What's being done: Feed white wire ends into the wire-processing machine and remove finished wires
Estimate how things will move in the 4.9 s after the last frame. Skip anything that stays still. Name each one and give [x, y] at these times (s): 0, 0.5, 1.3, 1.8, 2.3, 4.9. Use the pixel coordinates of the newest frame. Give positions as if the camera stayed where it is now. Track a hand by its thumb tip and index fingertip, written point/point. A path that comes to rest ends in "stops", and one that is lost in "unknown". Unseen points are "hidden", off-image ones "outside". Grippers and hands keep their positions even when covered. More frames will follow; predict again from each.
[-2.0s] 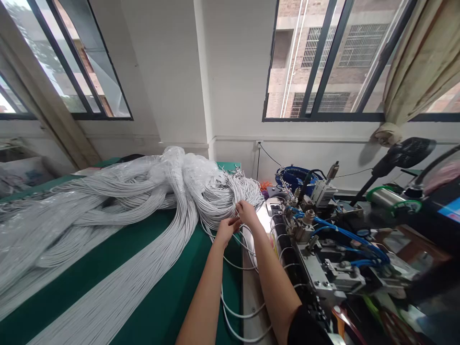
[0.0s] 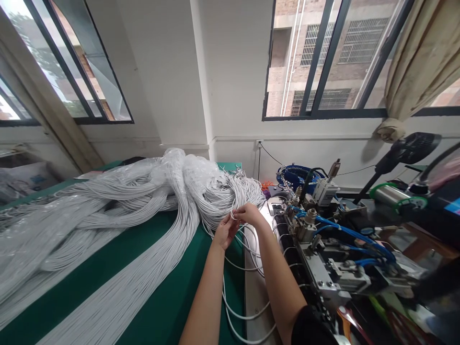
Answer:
bundle of white wires: [149, 276] [149, 276] [149, 276] [149, 276] [149, 276] [139, 306]
right hand: [233, 217]/[235, 220] [227, 210]/[233, 221] [237, 204]/[240, 213] [231, 205]/[233, 212] [219, 179]/[220, 180] [188, 209]/[183, 217]

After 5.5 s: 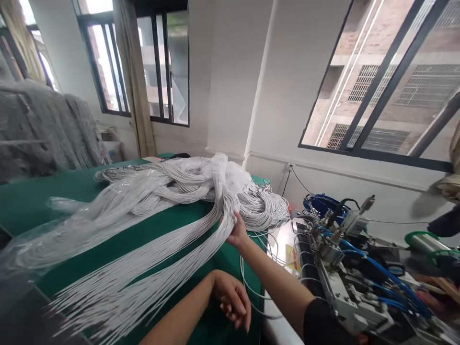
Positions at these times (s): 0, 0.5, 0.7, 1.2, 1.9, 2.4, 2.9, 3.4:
bundle of white wires: [201, 255] [269, 290] [274, 289] [261, 298] [253, 284] [273, 303] [296, 313] [368, 326]
left hand: [246, 320]/[247, 333] [218, 234]/[219, 238] [220, 238]/[221, 246] [232, 250]/[241, 247] [232, 274]/[245, 270] [232, 271]/[249, 271] [234, 257]/[247, 263] [233, 263]/[242, 256]
right hand: [234, 214]/[225, 219] [241, 240]/[231, 242] [241, 270]/[234, 266] [250, 315]/[243, 302] [232, 219]/[234, 222] [241, 231]/[245, 235] [249, 265]/[253, 270] [273, 274]/[274, 271]

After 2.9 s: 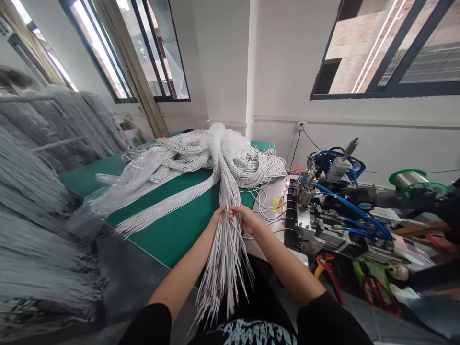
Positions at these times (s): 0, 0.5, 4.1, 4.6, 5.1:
bundle of white wires: [231, 218] [250, 213] [228, 224] [228, 217] [244, 215]
bundle of white wires: hidden [221, 214] [206, 220] stops
left hand: [225, 204]/[233, 208] [219, 206]/[227, 202] [230, 168]/[226, 167] [232, 151]/[222, 148] [241, 168]/[231, 160]
right hand: [230, 207]/[232, 209] [245, 210]/[247, 208] unknown

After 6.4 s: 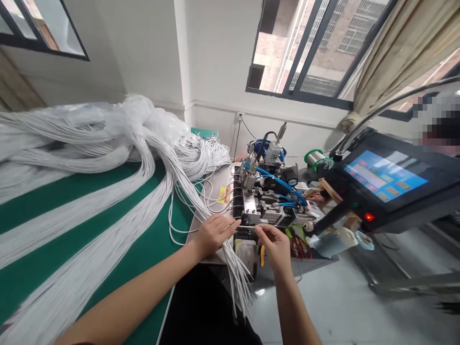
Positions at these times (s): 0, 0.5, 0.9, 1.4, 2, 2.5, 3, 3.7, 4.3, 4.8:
single white wire: [247, 226] [244, 230] [244, 233] [245, 232] [244, 232] [238, 220] hidden hidden hidden hidden
single white wire: hidden hidden hidden hidden hidden [247, 265] [247, 232] [242, 231] stops
left hand: [234, 231]/[243, 224] [236, 232]/[234, 233] [234, 231]/[233, 235] [230, 230]/[239, 231] [230, 232]/[237, 231] [228, 231]/[239, 222] [232, 231]/[239, 226] [229, 229]/[233, 232] stops
right hand: [259, 229]/[257, 231] [257, 226]/[252, 226] [255, 229]/[248, 230] [255, 233]/[254, 236] [254, 231]/[257, 239] [254, 273]/[257, 277] [259, 232]/[261, 236] [257, 228]/[257, 228] [253, 231]/[258, 239] [254, 232]/[256, 239]

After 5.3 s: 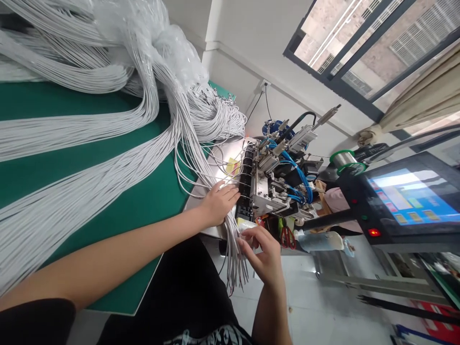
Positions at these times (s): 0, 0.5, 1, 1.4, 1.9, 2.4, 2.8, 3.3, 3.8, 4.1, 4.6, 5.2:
single white wire: [238, 235] [252, 208] [249, 214] [249, 212] [247, 211] [246, 211] [246, 211] hidden hidden hidden hidden hidden
single white wire: hidden hidden hidden hidden hidden hidden [236, 248] [241, 241] [257, 210] [255, 213] [249, 212] [247, 211]
left hand: [228, 206]/[239, 196] [238, 203]/[247, 199] [241, 209]/[238, 212] [236, 207]/[241, 210] [232, 206]/[239, 208] [227, 205]/[236, 207] [229, 205]/[238, 196] [227, 205]/[239, 198] [240, 208]/[248, 209] [240, 209]/[245, 211] [235, 207]/[242, 209] [230, 207]/[238, 208]
right hand: [241, 241]/[241, 239] [264, 213]/[262, 215] [263, 213]/[261, 217] [257, 214]/[257, 220] [256, 213]/[257, 221] [266, 227]/[263, 235] [238, 254]/[238, 258] [244, 248]/[245, 255] [269, 210]/[267, 213] [264, 210]/[261, 215] [257, 213]/[258, 222] [257, 215]/[257, 224]

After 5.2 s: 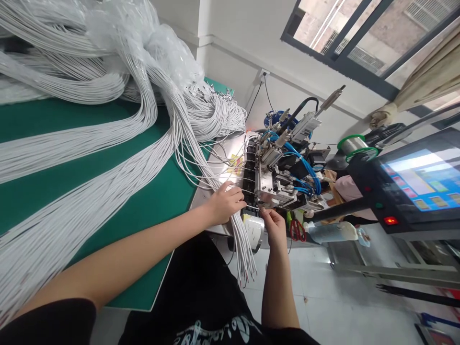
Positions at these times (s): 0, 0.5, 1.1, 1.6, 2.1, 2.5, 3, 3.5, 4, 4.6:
single white wire: [252, 207] [251, 194] hidden hidden hidden hidden hidden hidden hidden hidden
single white wire: hidden [248, 249] [264, 232] [259, 215] [258, 213] [254, 207] [254, 207] [250, 199] hidden hidden
single white wire: hidden hidden hidden hidden hidden hidden hidden hidden [252, 246] [264, 227]
left hand: [235, 204]/[244, 205] [233, 203]/[246, 197] [247, 212]/[261, 216] [249, 212]/[244, 212] [240, 205]/[244, 209] [238, 204]/[243, 205] [240, 205]/[248, 206] [236, 205]/[246, 201] [243, 207]/[251, 209] [249, 233]/[250, 226]
right hand: [263, 210]/[264, 219] [251, 257]/[254, 263] [274, 242]/[272, 244] [277, 214]/[273, 213] [270, 214]/[267, 213] [263, 209]/[263, 215] [262, 208]/[263, 216] [273, 225]/[272, 232] [259, 270]/[257, 276] [282, 224]/[279, 226]

